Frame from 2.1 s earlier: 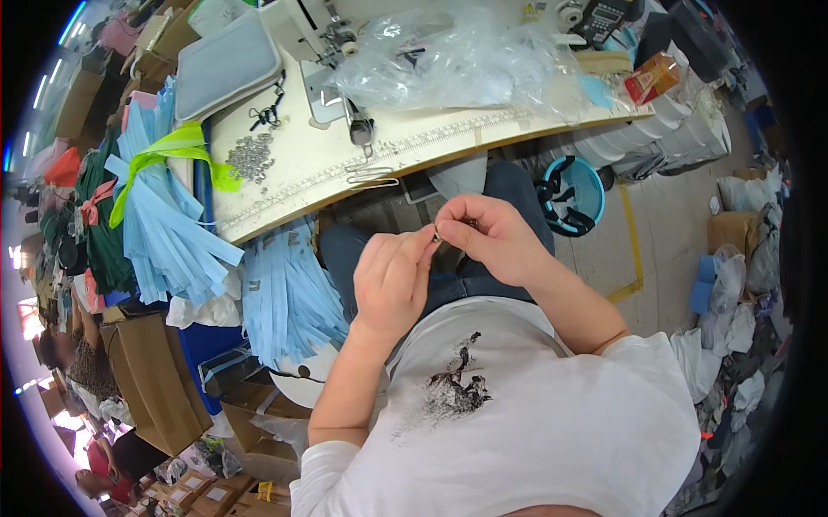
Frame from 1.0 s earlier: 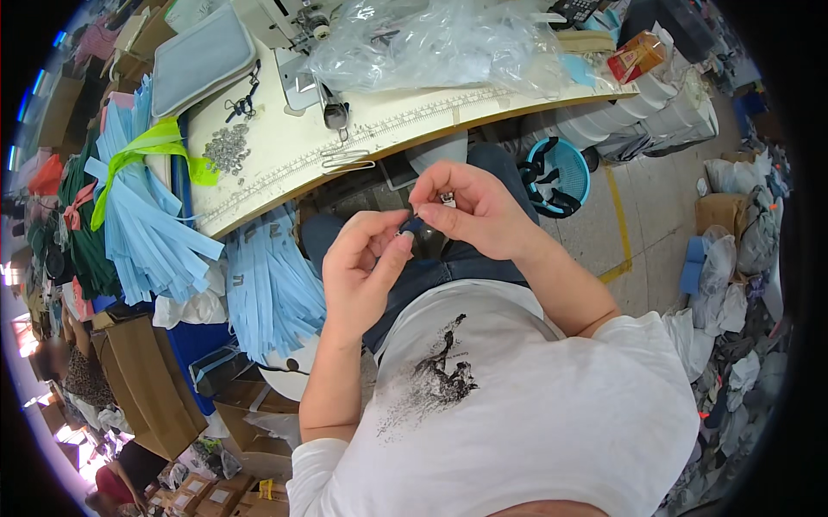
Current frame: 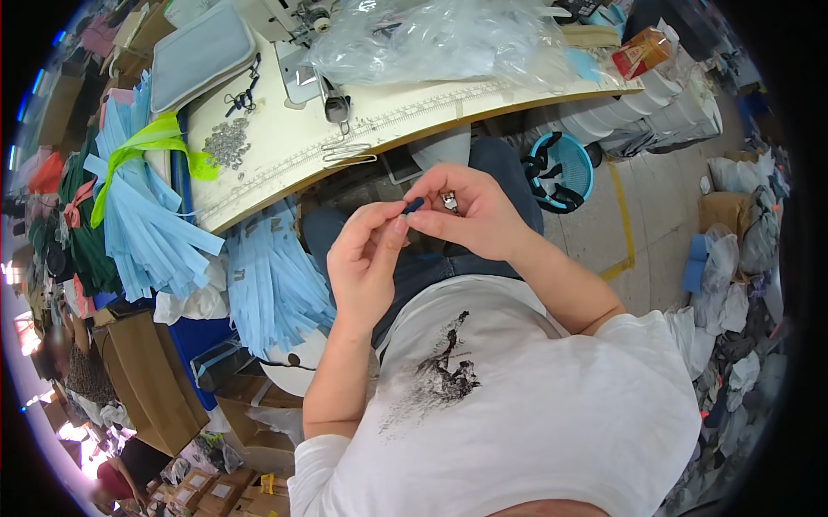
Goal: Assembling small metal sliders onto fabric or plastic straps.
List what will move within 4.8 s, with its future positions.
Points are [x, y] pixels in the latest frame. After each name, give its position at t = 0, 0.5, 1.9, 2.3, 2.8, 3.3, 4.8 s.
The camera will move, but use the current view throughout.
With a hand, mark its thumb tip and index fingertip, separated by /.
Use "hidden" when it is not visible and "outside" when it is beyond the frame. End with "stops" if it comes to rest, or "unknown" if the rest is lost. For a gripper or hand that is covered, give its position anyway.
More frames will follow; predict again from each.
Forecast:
navy cord zipper pull: hidden hidden [229, 97] [229, 82] [383, 210] [412, 222] hidden
small metal zipper slider: hidden hidden [453, 183] [451, 194] [439, 190] [421, 211] hidden
handful of metal zipper sliders: [449, 202] hidden [486, 215] [489, 226] [485, 226] hidden hidden
left hand: [400, 223]/[399, 205] [395, 225]/[395, 209] [243, 84]/[238, 90] [219, 69]/[222, 76] [375, 218]/[382, 196] [406, 233]/[405, 224] [409, 240]/[402, 223]
right hand: [421, 219]/[415, 201] [437, 175]/[428, 178] [465, 170]/[443, 177] [464, 184]/[441, 188] [456, 193]/[438, 186] [436, 216]/[421, 202] [430, 212]/[422, 208]

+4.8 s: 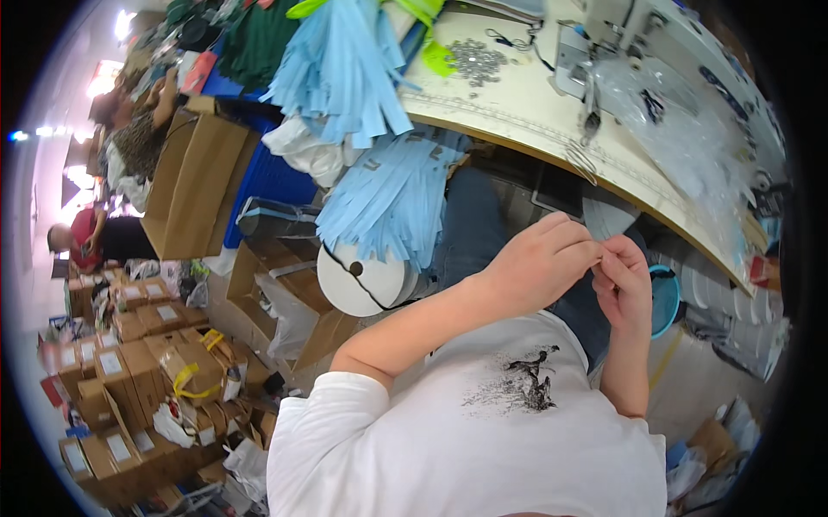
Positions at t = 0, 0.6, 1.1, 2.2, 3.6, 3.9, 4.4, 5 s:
navy cord zipper pull: hidden [556, 251] [582, 257] [593, 236] [662, 132] hidden hidden hidden
navy cord zipper pull: [542, 59] [542, 59] [542, 59] [542, 59] [542, 59] [542, 59] [544, 59] [569, 143]
small metal zipper slider: hidden hidden [569, 255] [580, 240] [652, 134] hidden hidden hidden
handful of metal zipper sliders: hidden hidden [617, 265] [623, 258] hidden [678, 207] [625, 279] hidden
left hand: [588, 263]/[600, 249] [566, 245]/[572, 237] [566, 268]/[576, 246] [576, 247]/[578, 231] [567, 210]/[571, 184] [525, 101]/[525, 87] [539, 60]/[547, 52] [572, 149]/[574, 130]
right hand: [606, 255]/[602, 248] [595, 233]/[589, 227] [600, 260]/[598, 254] [603, 248]/[604, 236] [679, 136]/[675, 126] [691, 179]/[685, 168] [641, 251]/[632, 241] [619, 254]/[608, 238]

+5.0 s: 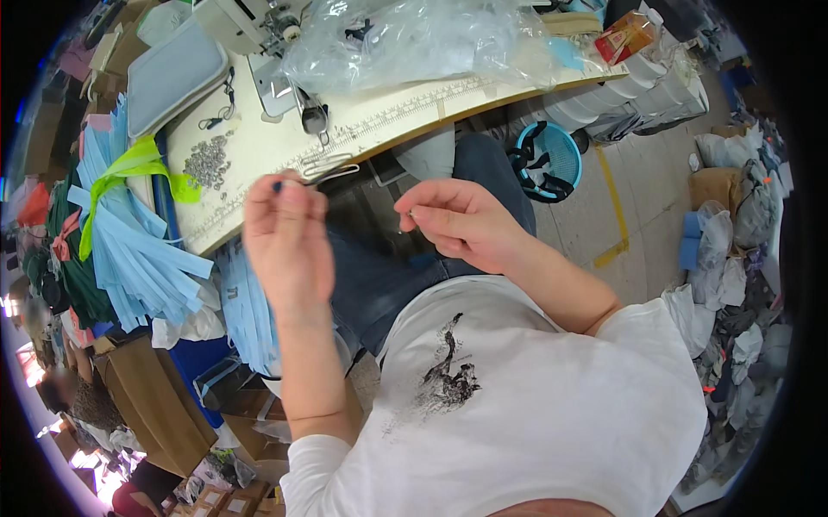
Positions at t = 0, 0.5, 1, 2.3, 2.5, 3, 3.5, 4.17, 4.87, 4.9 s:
navy cord zipper pull: [278, 187] [401, 218] [387, 216] [400, 227] [399, 230] [398, 229] [388, 229] [397, 241] [401, 220] [401, 220]
small metal zipper slider: [405, 216] [407, 218] [416, 210] [404, 218] [403, 225] [401, 226] [395, 224] stops
handful of metal zipper sliders: hidden hidden [459, 237] hidden hidden hidden hidden [456, 210] stops
left hand: [284, 190]/[274, 171] [400, 235]/[398, 214] [379, 228]/[384, 219] [392, 233]/[392, 230] [393, 233]/[393, 233] [396, 236]/[391, 229] [397, 238]/[386, 220] [404, 238]/[385, 233] [401, 238]/[396, 222] [399, 236]/[393, 222]
right hand: [424, 210]/[401, 208] [419, 219]/[410, 209] [428, 196]/[407, 203] [416, 223]/[404, 212] [415, 228]/[402, 214] [412, 230]/[397, 218] [409, 225]/[399, 215] [424, 208]/[422, 200] [418, 220]/[419, 210] [418, 217]/[420, 206]

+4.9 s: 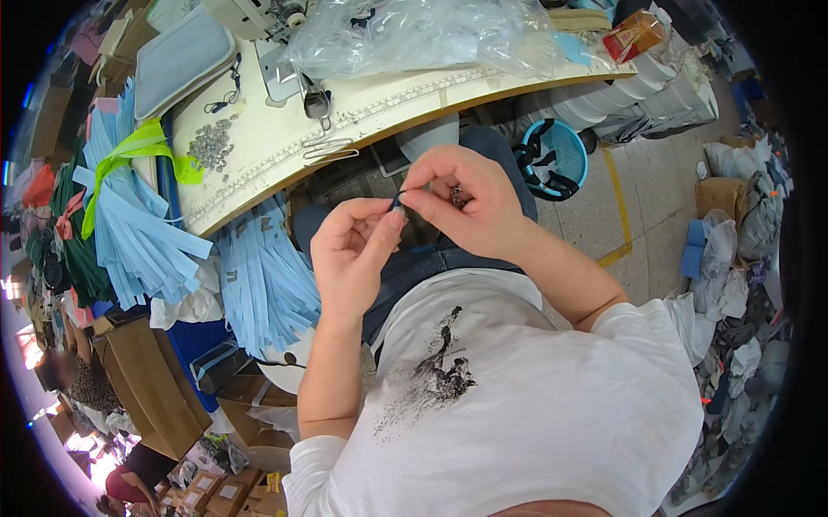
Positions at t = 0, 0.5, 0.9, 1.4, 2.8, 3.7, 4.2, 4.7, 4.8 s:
navy cord zipper pull: [235, 79] [235, 79] [235, 79] [235, 79] [213, 69] [369, 232] stops
handful of metal zipper sliders: [457, 195] [453, 191] hidden hidden [481, 165] hidden hidden hidden hidden
left hand: [395, 220]/[390, 206] [397, 221]/[386, 201] [393, 227]/[382, 209] [394, 225]/[384, 211] [217, 81]/[213, 85] [359, 234]/[379, 213] [365, 231]/[381, 214] [370, 233]/[384, 231] [375, 234]/[385, 230]
right hand: [416, 201]/[417, 191] [412, 206]/[413, 197] [420, 164]/[416, 174] [415, 160]/[412, 165] [481, 130]/[464, 137] [428, 189]/[409, 189] [427, 203]/[409, 203] [411, 209]/[391, 205] [412, 204]/[392, 202]

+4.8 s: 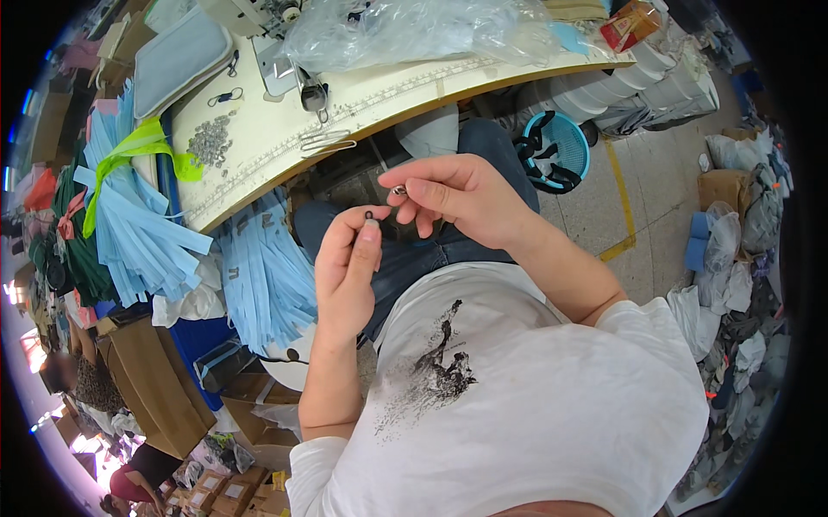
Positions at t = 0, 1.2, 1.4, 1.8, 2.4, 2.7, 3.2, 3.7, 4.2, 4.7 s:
navy cord zipper pull: [369, 216] [384, 221] [383, 223] [379, 212] [387, 217] [385, 221] [362, 238] [379, 234] [382, 227] [392, 209]
small metal zipper slider: [399, 190] [395, 217] [392, 220] [392, 212] [396, 213] [394, 219] [395, 208] [396, 210] [389, 218] [388, 223]
handful of metal zipper sliders: hidden hidden [435, 207] [431, 199] [442, 198] [442, 197] [443, 195] [432, 194] [434, 203] [435, 189]
left hand: [373, 224]/[382, 220] [390, 230]/[386, 232] [393, 235]/[388, 231] [386, 230]/[379, 220] [393, 235]/[391, 229] [395, 239]/[389, 231] [385, 230]/[378, 225] [396, 225]/[386, 208] stops
right hand: [409, 192]/[389, 191] [405, 220]/[388, 208] [404, 221]/[391, 212] [405, 212]/[394, 208] [407, 218]/[399, 208] [407, 222]/[398, 208] [409, 215]/[401, 203] [410, 209]/[402, 204] [413, 222]/[406, 210] [408, 212]/[401, 199]

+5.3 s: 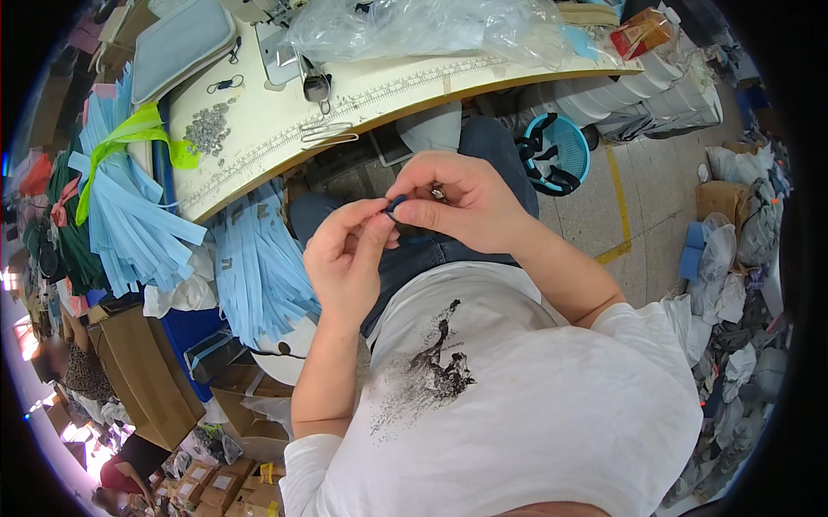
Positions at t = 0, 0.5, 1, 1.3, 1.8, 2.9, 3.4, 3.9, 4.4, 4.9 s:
navy cord zipper pull: [224, 84] [224, 84] [224, 84] [224, 84] [224, 84] [224, 84] [224, 84] [222, 70] [184, 44] [368, 219]
handful of metal zipper sliders: [437, 193] [431, 177] [435, 171] [437, 168] [441, 161] hidden hidden hidden hidden hidden
left hand: [387, 219]/[380, 200] [390, 221]/[378, 203] [390, 228]/[374, 221] [400, 230]/[378, 202] [387, 217]/[375, 198] [284, 172]/[283, 155] [214, 90]/[212, 85] [212, 87]/[208, 88] [174, 69]/[172, 79] [354, 201]/[362, 188]
right hand: [408, 213]/[397, 199] [405, 184]/[398, 189] [402, 161]/[393, 167] [399, 170]/[394, 174] [407, 170]/[403, 171] outside [476, 129]/[461, 145] [461, 155]/[443, 159] [452, 164]/[447, 172] [439, 196]/[427, 188]

